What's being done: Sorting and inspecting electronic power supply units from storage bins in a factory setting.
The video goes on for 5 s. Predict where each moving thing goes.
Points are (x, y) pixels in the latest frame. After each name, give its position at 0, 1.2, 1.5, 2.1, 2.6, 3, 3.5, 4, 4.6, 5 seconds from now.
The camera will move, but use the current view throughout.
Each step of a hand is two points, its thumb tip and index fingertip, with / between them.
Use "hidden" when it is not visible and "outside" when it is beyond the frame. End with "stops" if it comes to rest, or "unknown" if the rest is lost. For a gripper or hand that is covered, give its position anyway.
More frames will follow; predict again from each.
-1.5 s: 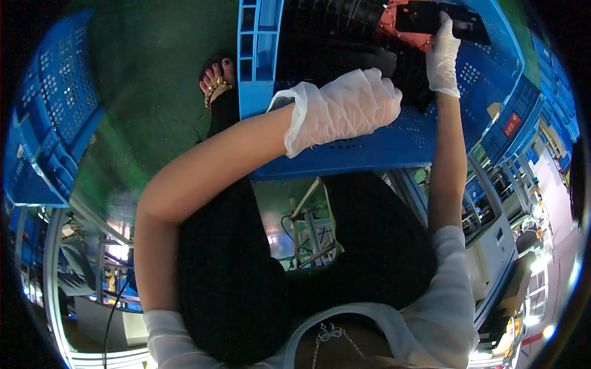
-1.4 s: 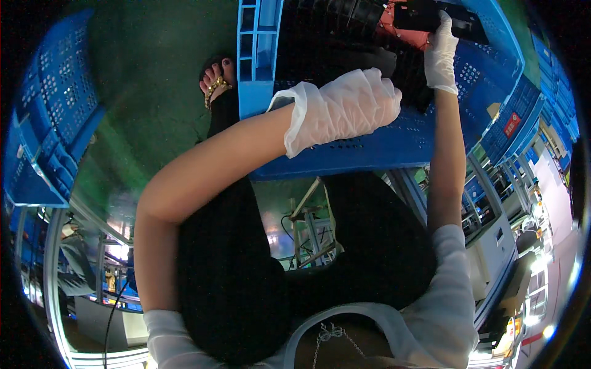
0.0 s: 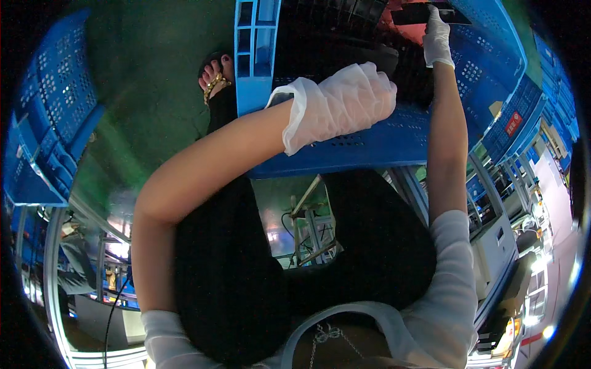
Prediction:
black power supply fan panel: (428, 14) (387, 15) (410, 15) (410, 15) (410, 15) hidden hidden hidden hidden hidden
black power supply fan panel: (356, 56) (356, 56) (356, 56) (356, 56) (372, 56) (421, 50) (434, 33) (451, 41) (432, 25) (413, 15)
left hand: (370, 99)/(367, 99) (364, 98)/(362, 97) (388, 103)/(387, 102) (350, 61)/(364, 41) (350, 87)/(350, 86) (407, 63)/(400, 51) (403, 88)/(396, 64) (402, 118)/(399, 99) (405, 109)/(402, 105) (393, 102)/(391, 96)
right hand: (443, 10)/(429, 13) (399, 22)/(384, 3) (415, 30)/(418, 18) (388, 20)/(397, 15) (447, 29)/(423, 18) (434, 56)/(419, 56) (429, 50)/(396, 62) (452, 60)/(449, 24) (426, 31)/(422, 13) (409, 20)/(416, 18)

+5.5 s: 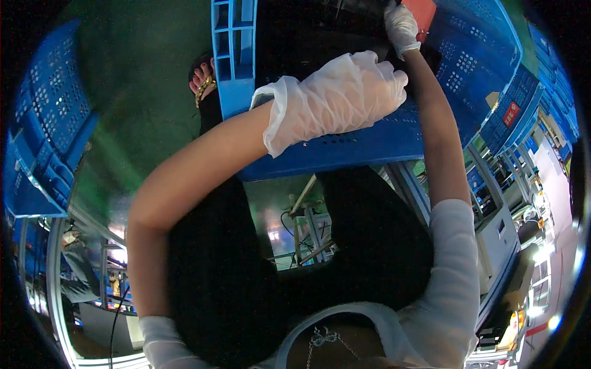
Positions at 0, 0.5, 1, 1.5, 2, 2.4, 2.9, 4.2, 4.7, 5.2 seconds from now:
black power supply fan panel: (395, 7) (364, 8) hidden hidden hidden hidden hidden hidden hidden hidden
black power supply fan panel: (344, 47) (344, 47) (344, 47) (381, 79) (407, 51) (401, 31) (435, 39) (415, 2) (413, 1) (398, 4)
left hand: (383, 95)/(386, 86) (337, 60)/(362, 29) (299, 69)/(320, 43) (358, 92)/(361, 58) (389, 59)/(370, 32) (371, 60)/(359, 21) (373, 102)/(380, 81) (353, 94)/(352, 89) (348, 91)/(347, 88) (345, 89)/(345, 87)
right hand: (397, 14)/(398, 4) (409, 21)/(413, 4) (405, 32)/(398, 24) (403, 80)/(393, 71) (408, 80)/(389, 74) (408, 49)/(370, 51) (430, 65)/(439, 35) (410, 10)/(416, 15) (399, 27)/(393, 9) (396, 11)/(398, 8)

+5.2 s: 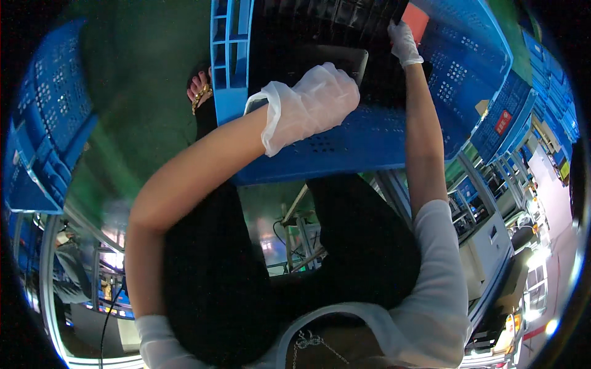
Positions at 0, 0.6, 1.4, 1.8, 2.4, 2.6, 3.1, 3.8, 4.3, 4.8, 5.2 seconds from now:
black power supply fan panel: (398, 15) (425, 20) (405, 18) (393, 12) (406, 18) (406, 18) (406, 18) (406, 18) hidden hidden hidden
black power supply fan panel: (332, 59) (332, 59) (332, 59) (332, 59) (332, 59) (332, 59) (332, 59) (375, 117) (387, 58) (395, 56) (393, 44)
left hand: (341, 98)/(341, 96) (341, 100)/(338, 99) (333, 107)/(329, 98) (325, 102)/(321, 98) (336, 101)/(334, 97) (321, 102)/(318, 100) (312, 118)/(311, 117) (367, 109)/(357, 86) (380, 71)/(370, 51) (384, 59)/(376, 44) (382, 77)/(377, 54)
right hand: (395, 21)/(398, 19) (403, 31)/(404, 26) (425, 43)/(430, 34) outside/(401, 1) (403, 19)/(406, 4) outside outside (391, 94)/(395, 91) (407, 67)/(374, 63) (412, 69)/(387, 69) (414, 64)/(371, 65)

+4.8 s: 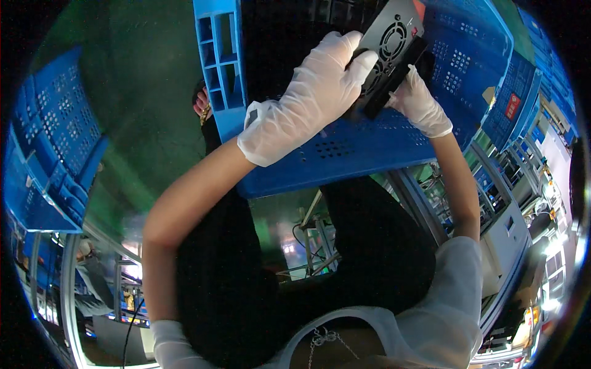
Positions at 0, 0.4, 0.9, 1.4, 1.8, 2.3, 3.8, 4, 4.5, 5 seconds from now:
black power supply fan panel: (386, 54) (383, 42) (404, 51) (448, 27) (413, 20) (413, 18) (398, 25) (397, 24) (401, 23) (406, 22)
left hand: (375, 59)/(365, 45) (375, 77)/(368, 55) (372, 129)/(387, 96) (376, 114)/(380, 94) (370, 115)/(376, 93) (368, 107)/(367, 93) (336, 109)/(346, 87) (335, 107)/(344, 87) (377, 116)/(384, 95) (347, 115)/(352, 91)
right hand: (406, 63)/(382, 67) (406, 60)/(365, 66) (409, 60)/(397, 53) (434, 29)/(437, 32) (410, 26)/(414, 26) (403, 20)/(406, 30) outside outside (418, 21)/(416, 5) outside

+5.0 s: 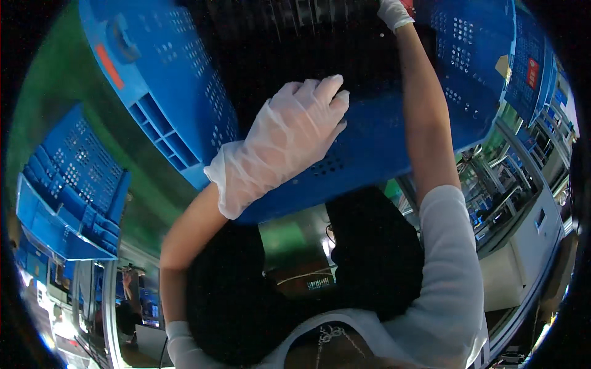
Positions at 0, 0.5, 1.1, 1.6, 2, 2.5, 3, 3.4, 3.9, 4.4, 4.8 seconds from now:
stack of black fan panels with red wires: hidden hidden hidden (500, 346) (500, 346) (494, 348) outside outside outside outside outside
black panel with two fan grilles: hidden hidden hidden (513, 335) (513, 335) (508, 337) outside outside outside outside outside
right hand: outside (253, 13)/outside outside outside (486, 332)/(498, 306) (501, 331)/(511, 315) unknown

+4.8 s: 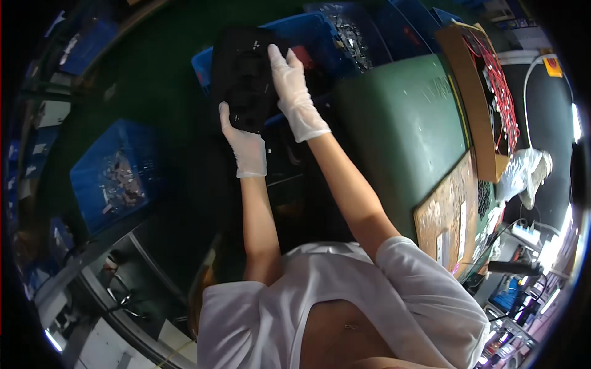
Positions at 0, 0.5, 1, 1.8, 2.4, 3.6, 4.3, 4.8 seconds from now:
stack of black fan panels with red wires: (246, 79) (247, 81) (260, 87) (243, 85) stops
black panel with two fan grilles: (248, 78) (249, 79) (263, 85) (256, 82) (253, 80) (253, 87) (250, 90) (273, 87)
left hand: (221, 104)/(233, 91) (239, 93)/(239, 93) (261, 97)/(250, 110) (253, 94)/(249, 92) (251, 88)/(250, 87) (250, 92)/(249, 92) (247, 95)/(247, 94) (265, 91)/(263, 92)
right hand: (271, 45)/(273, 42) (276, 75)/(262, 57) (271, 69)/(275, 64) (294, 62)/(299, 66) (319, 83)/(332, 81) (339, 88)/(342, 90) (331, 94)/(334, 94) (278, 80)/(301, 91)

